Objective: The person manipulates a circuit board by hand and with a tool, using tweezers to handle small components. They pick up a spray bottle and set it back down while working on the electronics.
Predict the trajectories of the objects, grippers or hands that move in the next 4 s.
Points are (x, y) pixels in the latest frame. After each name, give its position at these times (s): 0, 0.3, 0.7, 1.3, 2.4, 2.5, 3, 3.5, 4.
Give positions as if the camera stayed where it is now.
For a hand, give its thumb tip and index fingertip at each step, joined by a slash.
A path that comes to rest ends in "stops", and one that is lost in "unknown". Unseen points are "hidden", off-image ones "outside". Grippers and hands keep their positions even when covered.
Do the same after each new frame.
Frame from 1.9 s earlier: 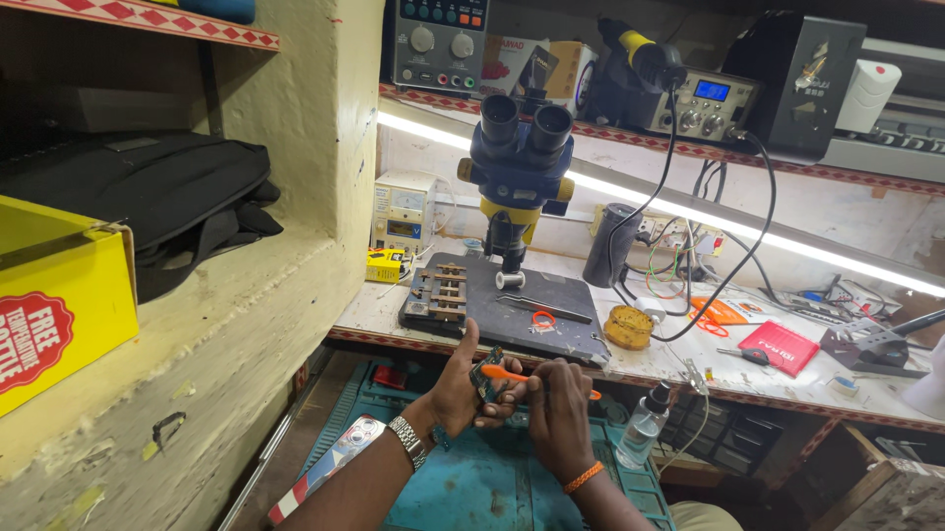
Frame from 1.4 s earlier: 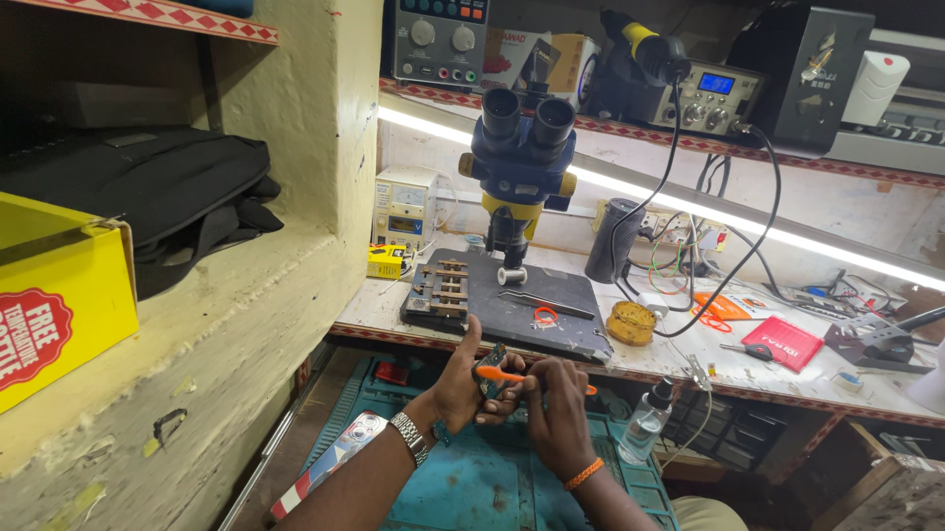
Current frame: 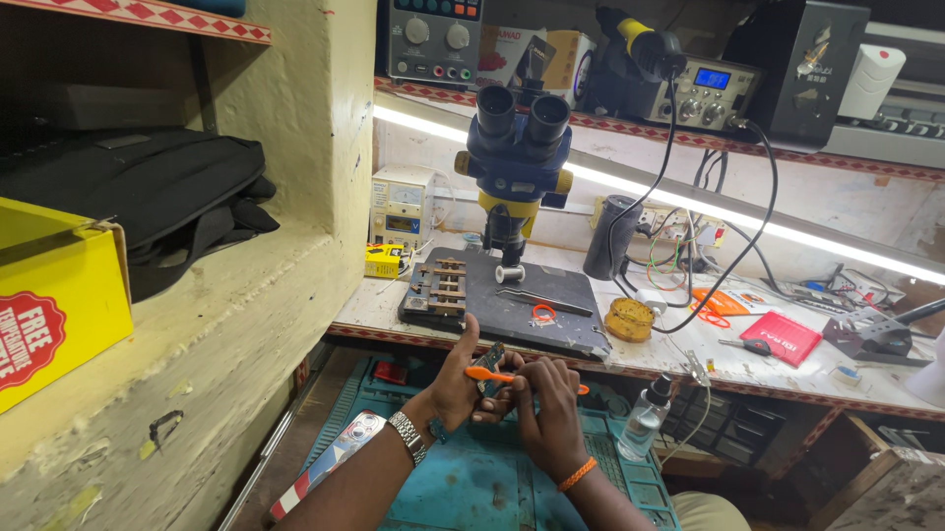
orange toothbrush: (527, 382) (546, 372) (549, 371) (538, 374) (549, 370) (547, 370) (545, 371) (539, 375) (550, 370)
left hand: (461, 313)/(514, 368) (466, 312)/(511, 381) (463, 315)/(514, 374) (459, 314)/(516, 365) (463, 315)/(507, 375) (463, 309)/(503, 376) (461, 309)/(495, 387) (460, 312)/(516, 365) (461, 314)/(511, 373)
right hand: (519, 379)/(521, 385) (539, 362)/(543, 370) (541, 363)/(547, 366) (531, 371)/(535, 374) (542, 362)/(548, 366) (539, 363)/(545, 368) (537, 365)/(543, 368) (531, 371)/(537, 374) (539, 365)/(546, 367)

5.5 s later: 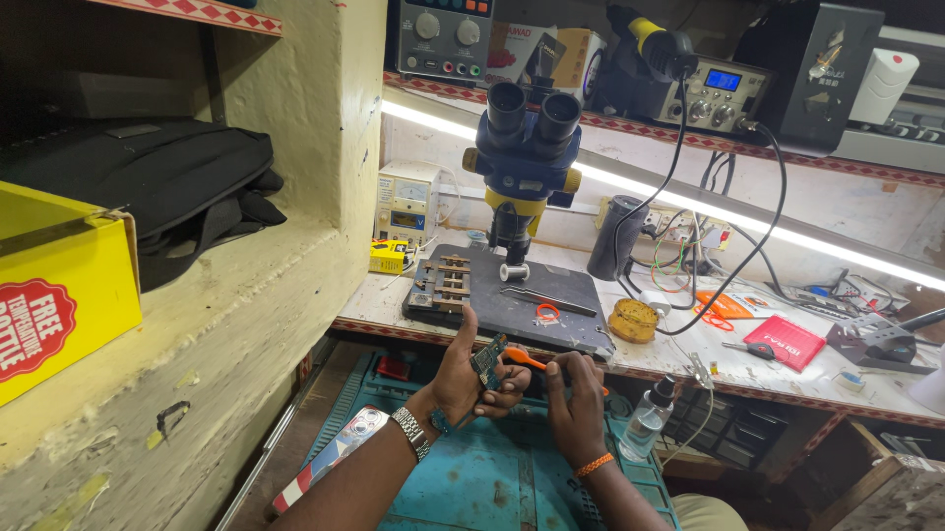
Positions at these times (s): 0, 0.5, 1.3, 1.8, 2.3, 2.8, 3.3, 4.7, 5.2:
small green circuit board: (487, 364) (487, 365) (487, 364) (486, 361) (485, 361) (485, 362) (483, 361) (473, 358) (455, 347)
orange toothbrush: (554, 370) (554, 372) (559, 371) (558, 370) (559, 370) (552, 375) (548, 373) (543, 378) (539, 400)
left hand: (455, 303)/(520, 368) (455, 304)/(522, 359) (453, 303)/(522, 363) (455, 305)/(521, 365) (453, 304)/(525, 364) (454, 304)/(520, 354) (453, 305)/(518, 350) (483, 321)/(511, 336) (458, 312)/(469, 323)
right hand: (551, 363)/(555, 369) (550, 366)/(553, 369) (555, 364)/(559, 368) (553, 362)/(557, 367) (554, 361)/(558, 368) (543, 368)/(549, 376) (538, 366)/(542, 372) (531, 371)/(538, 376) (518, 382)/(532, 392)

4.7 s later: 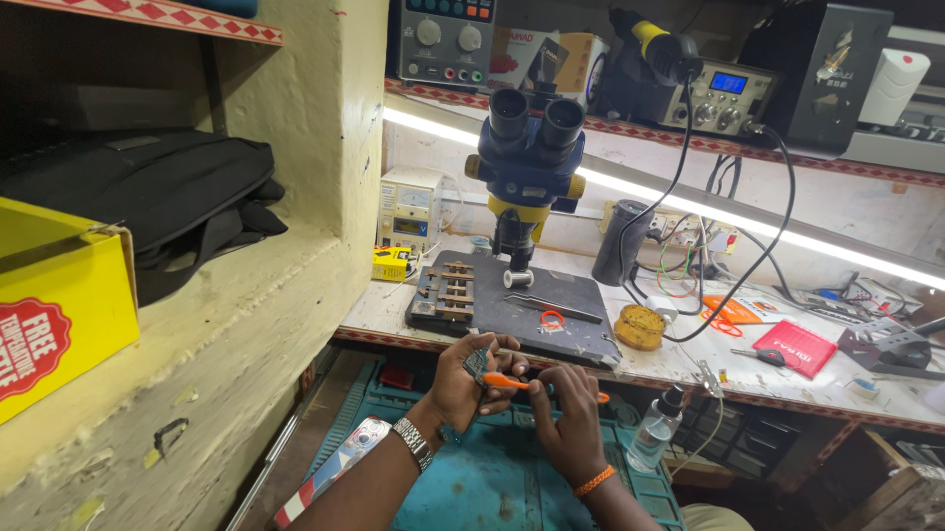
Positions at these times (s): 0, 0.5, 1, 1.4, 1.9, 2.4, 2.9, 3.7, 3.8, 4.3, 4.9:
small green circuit board: (475, 369) (457, 358) (462, 357) (461, 355) (462, 355) (471, 358) stops
orange toothbrush: (546, 389) (543, 411) (513, 448) stops
metal tweezers: (558, 308) (558, 308) (558, 308) (541, 303) (530, 366) (514, 380) stops
left hand: (485, 331)/(513, 347) (459, 323)/(472, 334) (467, 321)/(486, 335) (460, 316)/(489, 335) (460, 313)/(485, 336) (472, 319)/(498, 337) stops
right hand: (534, 382)/(541, 387) (521, 393)/(535, 403) (534, 330)/(542, 334) (541, 303)/(545, 302) (539, 376)/(539, 358) (519, 392)/(517, 374) stops

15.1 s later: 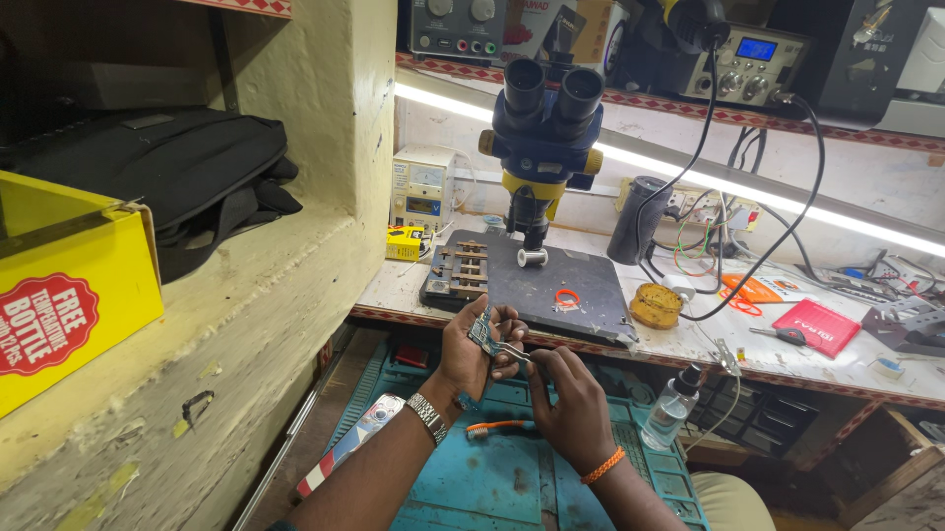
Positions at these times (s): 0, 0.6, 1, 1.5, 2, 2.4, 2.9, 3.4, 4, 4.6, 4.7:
metal tweezers: (529, 358) (525, 360) (523, 361) (520, 365) (518, 369) (518, 375) (524, 368) (532, 360) (538, 358) (550, 348) (551, 347)
right hand: (529, 370)/(532, 357) (526, 373)/(528, 359) (525, 370)/(527, 363) (520, 366)/(524, 370) (520, 370)/(522, 381) (520, 371)/(526, 386) (530, 367)/(526, 378) (538, 364)/(531, 372) (545, 357)/(535, 365) (550, 353)/(545, 353) (548, 353)/(550, 351)

